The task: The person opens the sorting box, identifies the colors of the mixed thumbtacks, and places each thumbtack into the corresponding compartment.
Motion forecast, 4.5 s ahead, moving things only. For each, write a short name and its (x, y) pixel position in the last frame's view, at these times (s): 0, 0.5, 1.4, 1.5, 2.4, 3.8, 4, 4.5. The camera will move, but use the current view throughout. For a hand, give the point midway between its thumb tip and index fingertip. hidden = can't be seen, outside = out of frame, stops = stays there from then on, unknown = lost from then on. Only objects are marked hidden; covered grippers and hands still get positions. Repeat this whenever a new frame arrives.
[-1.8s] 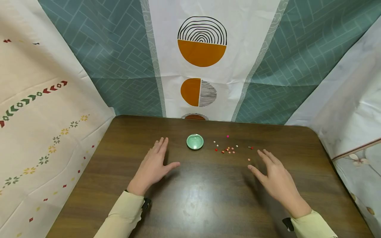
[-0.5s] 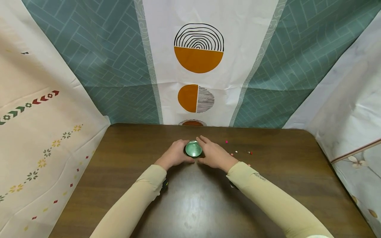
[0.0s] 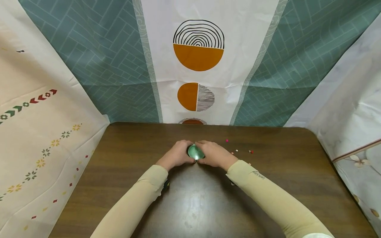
right hand: (195, 152) (196, 159) (196, 157) (195, 157) (195, 142) (203, 133) (224, 131) (248, 149)

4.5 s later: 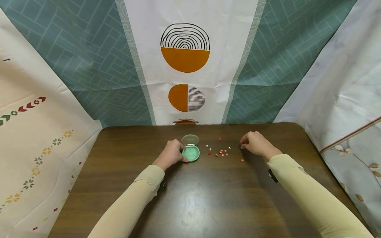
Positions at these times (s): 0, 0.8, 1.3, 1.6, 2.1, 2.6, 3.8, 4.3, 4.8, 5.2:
small gray-green thumbtack: (241, 147) (240, 148) (240, 148) (238, 147) (231, 145) (205, 146) hidden (192, 154) stops
right hand: (240, 146) (241, 149) (239, 149) (238, 148) (231, 146) (205, 147) (196, 153) (197, 148) (223, 139) (229, 146)

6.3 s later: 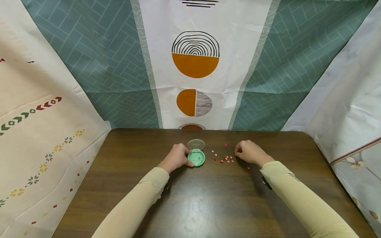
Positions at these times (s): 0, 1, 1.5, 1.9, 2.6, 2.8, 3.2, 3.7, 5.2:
small pale thumbtack: (235, 155) (232, 155) (212, 151) (202, 152) (199, 153) stops
right hand: (234, 155) (232, 156) (210, 152) (201, 154) (198, 155) (196, 155) (197, 157) (199, 154) (214, 157)

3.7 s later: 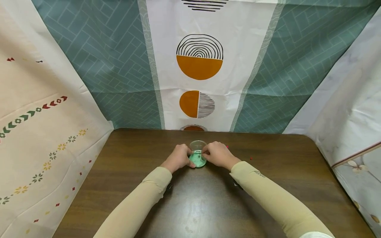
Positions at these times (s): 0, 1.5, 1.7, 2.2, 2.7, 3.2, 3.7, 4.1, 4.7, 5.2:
small pale thumbtack: hidden (217, 156) (217, 156) (217, 157) (219, 157) (219, 156) (212, 154) (207, 153) (202, 155) (200, 157)
right hand: (201, 155) (216, 158) (217, 158) (217, 159) (220, 160) (220, 158) (212, 154) (205, 155) (200, 157) (199, 158)

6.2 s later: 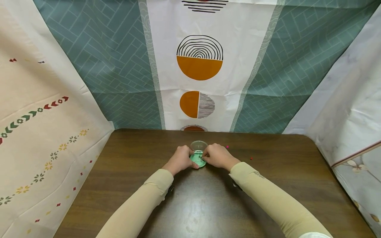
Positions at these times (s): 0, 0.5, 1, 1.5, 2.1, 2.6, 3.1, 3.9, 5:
small pale thumbtack: (215, 153) (215, 153) (215, 153) (215, 153) (214, 154) (214, 154) (216, 155) (205, 152) (202, 154)
right hand: (201, 159) (207, 149) (214, 147) (214, 155) (214, 157) (215, 156) (216, 156) (203, 154) (200, 155)

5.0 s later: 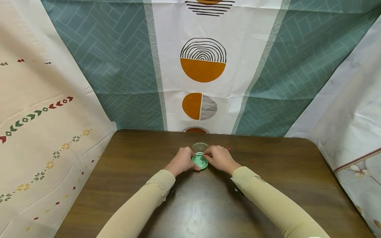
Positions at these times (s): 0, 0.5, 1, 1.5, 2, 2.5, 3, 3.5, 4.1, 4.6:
small bright pink thumbtack: (229, 149) (229, 149) (229, 149) (229, 149) (229, 149) (229, 149) (229, 149) (228, 149) (223, 150) (216, 149)
right hand: (202, 157) (204, 160) (206, 163) (208, 163) (219, 142) (233, 143) (228, 150) (227, 150) (222, 151) (214, 149)

